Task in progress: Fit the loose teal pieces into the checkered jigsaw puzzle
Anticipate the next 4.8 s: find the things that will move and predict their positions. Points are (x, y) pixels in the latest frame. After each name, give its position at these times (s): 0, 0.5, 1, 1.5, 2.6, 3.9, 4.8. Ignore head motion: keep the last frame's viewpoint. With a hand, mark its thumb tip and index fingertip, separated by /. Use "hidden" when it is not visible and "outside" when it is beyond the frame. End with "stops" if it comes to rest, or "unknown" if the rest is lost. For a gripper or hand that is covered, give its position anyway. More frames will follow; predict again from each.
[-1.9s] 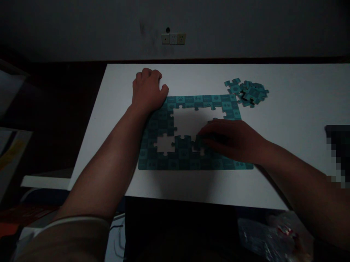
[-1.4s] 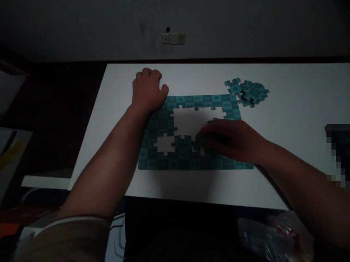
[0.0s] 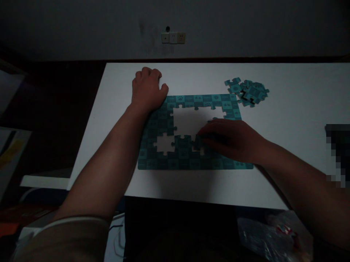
teal jigsaw piece: (199, 143) (199, 142) (199, 142) (199, 142) (199, 142) (200, 142) (208, 119)
right hand: (205, 140)/(196, 138) (205, 139)/(195, 137) (205, 139)/(196, 138) (205, 139)/(195, 137) (204, 139)/(195, 138) (204, 141)/(197, 139) (218, 120)/(204, 113)

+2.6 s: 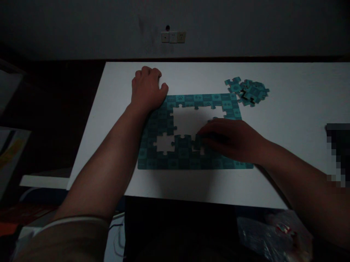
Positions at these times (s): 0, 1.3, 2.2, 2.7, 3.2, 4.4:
teal jigsaw piece: (199, 142) (200, 142) (208, 119) (206, 120) (205, 122) (203, 129)
left hand: (174, 88)/(167, 74) (175, 93)/(168, 71) (176, 91)/(169, 72) (176, 93)/(168, 71) stops
right hand: (205, 139)/(195, 138) (205, 141)/(197, 138) (219, 119)/(204, 113) (217, 120)/(204, 114) (216, 124)/(204, 115) (212, 131)/(202, 128)

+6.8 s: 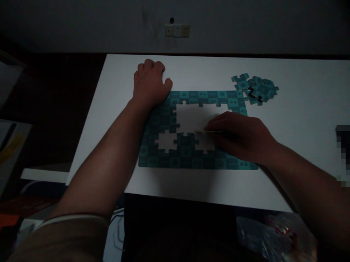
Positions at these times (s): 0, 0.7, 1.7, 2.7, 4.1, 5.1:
left hand: (181, 87)/(177, 61) (176, 88)/(173, 70) (177, 92)/(175, 69) (176, 93)/(175, 66) (174, 83)/(171, 69) (177, 81)/(173, 69)

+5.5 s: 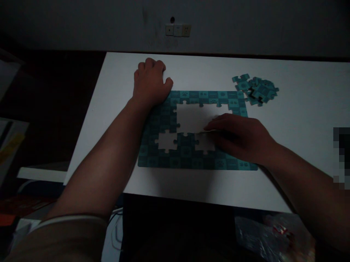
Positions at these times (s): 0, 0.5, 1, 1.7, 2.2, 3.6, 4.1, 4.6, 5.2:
teal jigsaw piece: (207, 132) (208, 124) (207, 126) (206, 126) (208, 126) (208, 126) (201, 117) (187, 108) (187, 109)
left hand: (176, 81)/(171, 67) (183, 91)/(178, 68) (180, 94)/(181, 65) (180, 89)/(177, 64) (180, 89)/(177, 67) (182, 87)/(168, 65) (168, 81)/(167, 71) stops
right hand: (214, 133)/(203, 133) (216, 129)/(208, 114) (216, 128)/(205, 117) (216, 128)/(207, 116) (220, 125)/(208, 116) (218, 125)/(207, 117) (204, 118)/(202, 107) (188, 111)/(183, 103) (188, 110)/(181, 107)

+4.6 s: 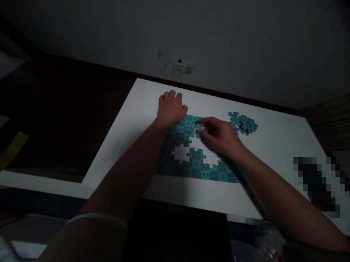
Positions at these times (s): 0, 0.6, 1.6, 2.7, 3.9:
teal jigsaw piece: hidden hidden hidden (243, 123) (211, 137)
right hand: (198, 131)/(194, 124) (198, 130)/(192, 127) (196, 134)/(186, 131) (244, 127)/(246, 115) (213, 138)/(212, 132)

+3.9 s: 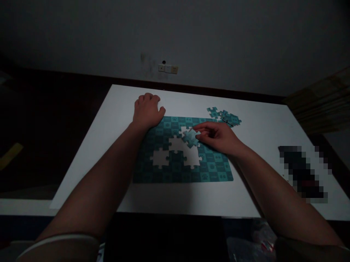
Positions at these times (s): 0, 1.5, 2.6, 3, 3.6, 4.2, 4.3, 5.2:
teal jigsaw piece: (191, 138) (192, 138) (186, 140) (180, 141) (179, 142) (177, 142) (177, 142) (195, 124)
right hand: (192, 138)/(192, 132) (193, 139)/(192, 132) (188, 140)/(187, 134) (184, 143)/(183, 138) (183, 145)/(181, 142) (182, 144)/(180, 141) (182, 143)/(180, 141) (199, 125)/(200, 121)

